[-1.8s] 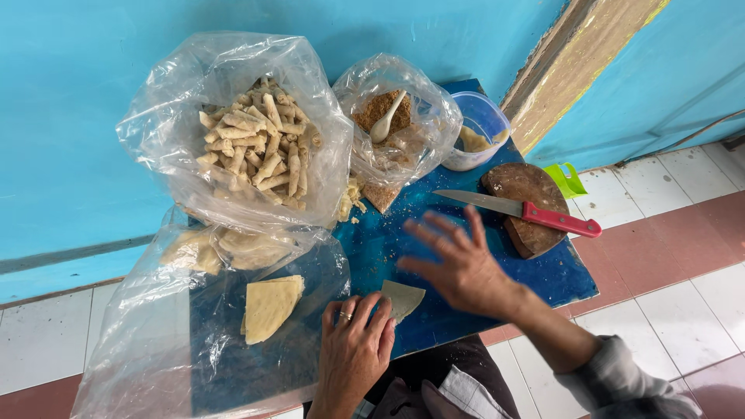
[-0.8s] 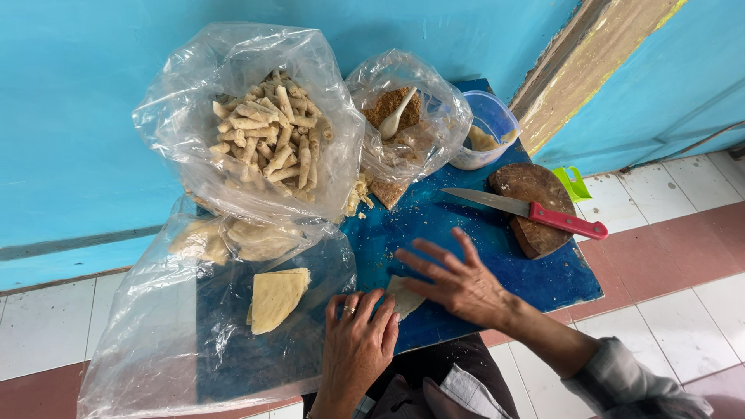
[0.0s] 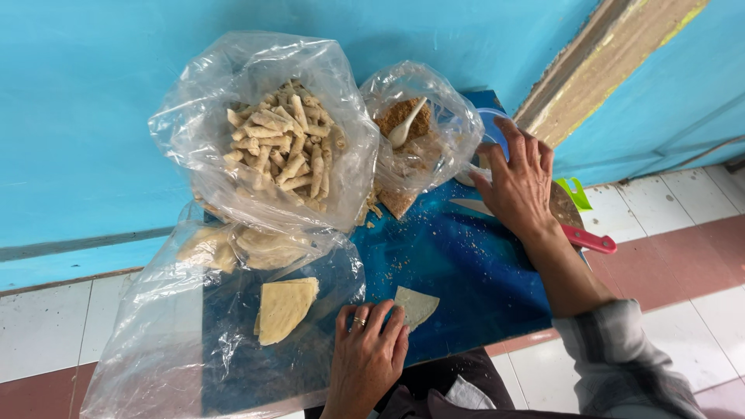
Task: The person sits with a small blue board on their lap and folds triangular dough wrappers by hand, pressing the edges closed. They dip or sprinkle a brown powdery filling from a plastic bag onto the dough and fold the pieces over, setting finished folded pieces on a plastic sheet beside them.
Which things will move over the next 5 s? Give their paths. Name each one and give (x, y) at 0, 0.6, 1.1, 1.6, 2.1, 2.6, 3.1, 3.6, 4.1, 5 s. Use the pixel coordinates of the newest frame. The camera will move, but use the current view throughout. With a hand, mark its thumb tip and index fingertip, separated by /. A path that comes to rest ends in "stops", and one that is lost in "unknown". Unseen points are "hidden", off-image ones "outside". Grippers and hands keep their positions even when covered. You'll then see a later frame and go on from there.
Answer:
white plastic spoon: (404, 127) hidden hidden hidden (421, 156) (420, 295) (419, 298) (420, 298) (431, 230) (401, 149)
left hand: (405, 330)/(398, 312) (402, 334)/(397, 322) (402, 335)/(396, 323) (401, 333)/(395, 324) (395, 324)/(392, 315) (392, 304)/(385, 282) (398, 302)/(385, 275) (389, 322)/(384, 311) (396, 331)/(404, 308) (385, 329)/(378, 327)
right hand: (470, 176)/(473, 155) (410, 130)/(410, 125) (396, 133)/(391, 130) (395, 129)/(386, 125) (438, 166)/(432, 161) (439, 298)/(429, 289) (434, 299)/(426, 296) (442, 300)/(433, 296) (453, 234)/(445, 231) (424, 300)/(430, 289)

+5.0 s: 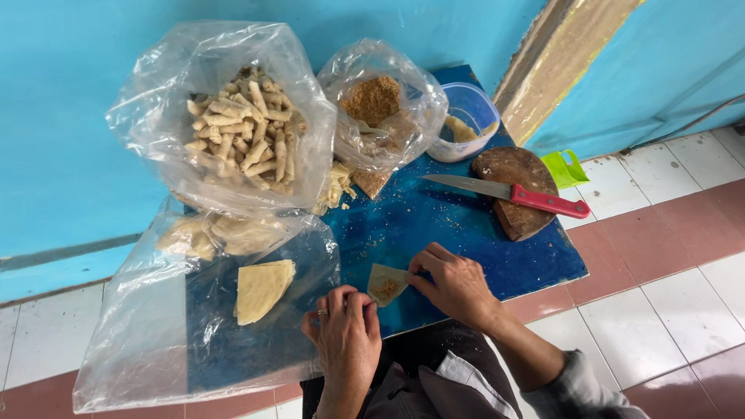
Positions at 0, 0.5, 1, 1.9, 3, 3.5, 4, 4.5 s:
triangular dough wrapper: (387, 285) (384, 282) (380, 278) (379, 278) (375, 279) (375, 269) (371, 278) hidden
left hand: (373, 309)/(366, 307) (390, 305)/(379, 286) (381, 298)/(379, 288) (379, 284)/(374, 286) (379, 287)/(375, 279) (377, 281)/(374, 267) (374, 276)/(371, 282) (265, 312)/(247, 305)
right hand: (410, 278)/(415, 268) (400, 301)/(397, 279) (390, 290)/(389, 280) (385, 283)/(387, 274) (389, 289)/(385, 274) (401, 284)/(380, 266) (381, 283)/(375, 266) (298, 120)/(248, 100)

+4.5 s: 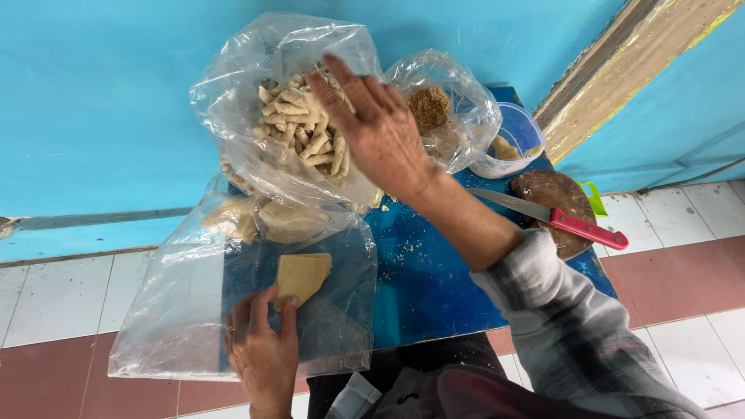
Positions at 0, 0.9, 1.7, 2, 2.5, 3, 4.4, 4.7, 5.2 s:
triangular dough wrapper: (302, 276) (295, 284) (289, 269) (291, 277) (315, 249) (417, 282) (424, 295) stops
left hand: (289, 301)/(273, 291) (300, 309)/(279, 290) (294, 290)/(275, 277) (295, 286)/(284, 291) (285, 288)/(277, 292) (273, 300)/(259, 282) (402, 331)/(407, 313) stops
right hand: (353, 117)/(312, 91) (306, 283)/(306, 278) (291, 261)/(290, 254) (297, 273)/(293, 263) (322, 228)/(320, 229) (430, 303)/(423, 291) (484, 184)/(492, 156) (477, 181)/(488, 161) (492, 182)/(497, 170)

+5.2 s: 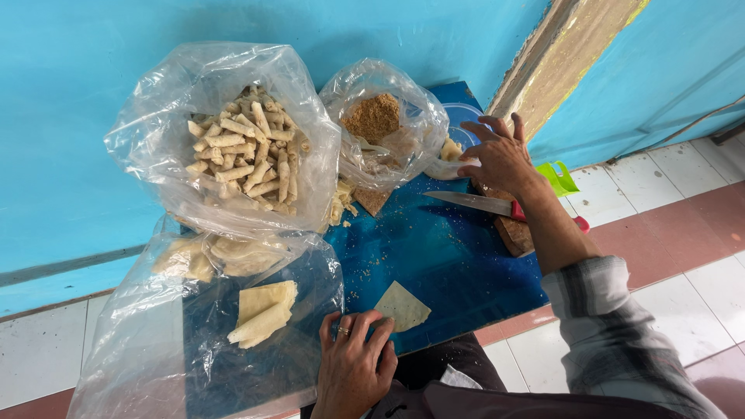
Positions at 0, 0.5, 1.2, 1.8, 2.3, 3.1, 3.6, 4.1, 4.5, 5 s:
white plastic spoon: (371, 147) (371, 147) (371, 147) (371, 147) (371, 147) (371, 147) (371, 147) (371, 147) (377, 141) (381, 135)
right hand: (459, 178)/(463, 165) (454, 167)/(461, 144) (451, 173)/(452, 163) (453, 175)/(452, 163) (453, 181)/(449, 163) (419, 291)/(395, 285) (438, 297)/(433, 296) (394, 150)/(390, 149) (387, 140)/(387, 137) (402, 129)/(407, 144)

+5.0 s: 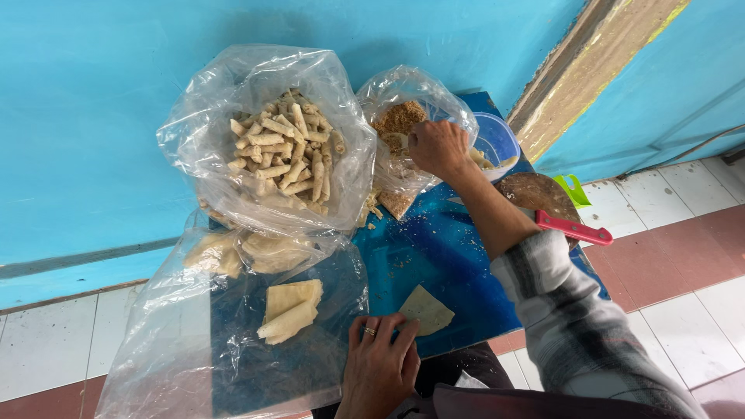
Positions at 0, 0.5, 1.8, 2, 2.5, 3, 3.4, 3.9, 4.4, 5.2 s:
white plastic spoon: (402, 141) (404, 140) (419, 312) (422, 314) (426, 162) (403, 139) stops
left hand: (412, 346)/(413, 327) (414, 345)/(412, 328) (401, 322)/(397, 287) (397, 325)/(393, 300) (399, 330)/(388, 327) (400, 325)/(392, 322) (407, 321)/(401, 312) (402, 319)/(396, 306) (405, 322)/(402, 305) (407, 322)/(404, 316)
right hand: (420, 135)/(424, 150) (419, 135)/(420, 136) (447, 321)/(432, 301) (453, 321)/(437, 302) (443, 180)/(447, 162) (442, 306)/(454, 302) (437, 318)/(443, 312) (425, 334)/(429, 316) (421, 328)/(426, 315) (413, 318)/(416, 309)

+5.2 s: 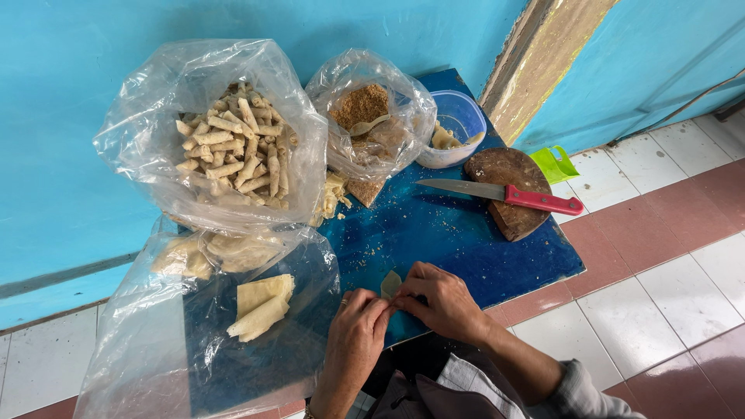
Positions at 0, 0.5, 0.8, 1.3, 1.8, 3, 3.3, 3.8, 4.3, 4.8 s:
triangular dough wrapper: (261, 317) (261, 317) (261, 317) (261, 317) (261, 317) (261, 317) (261, 317) (278, 305) (402, 311) (389, 300)
left hand: (391, 308)/(388, 304) (388, 306)/(387, 297) (387, 304)/(387, 300) (390, 307)/(388, 297) (387, 299)/(387, 287) (382, 274)/(378, 281) (299, 312)/(292, 307) (286, 305)/(284, 300) (393, 307)/(392, 306) (377, 310)/(370, 291)
right hand: (398, 304)/(399, 295) (399, 307)/(398, 297) (397, 300)/(400, 294) (396, 295)/(398, 290) (395, 292)/(399, 287) (390, 285)/(390, 266) (343, 223)/(322, 199) (320, 327)/(298, 280) (402, 294)/(399, 286) (392, 288)/(395, 281)

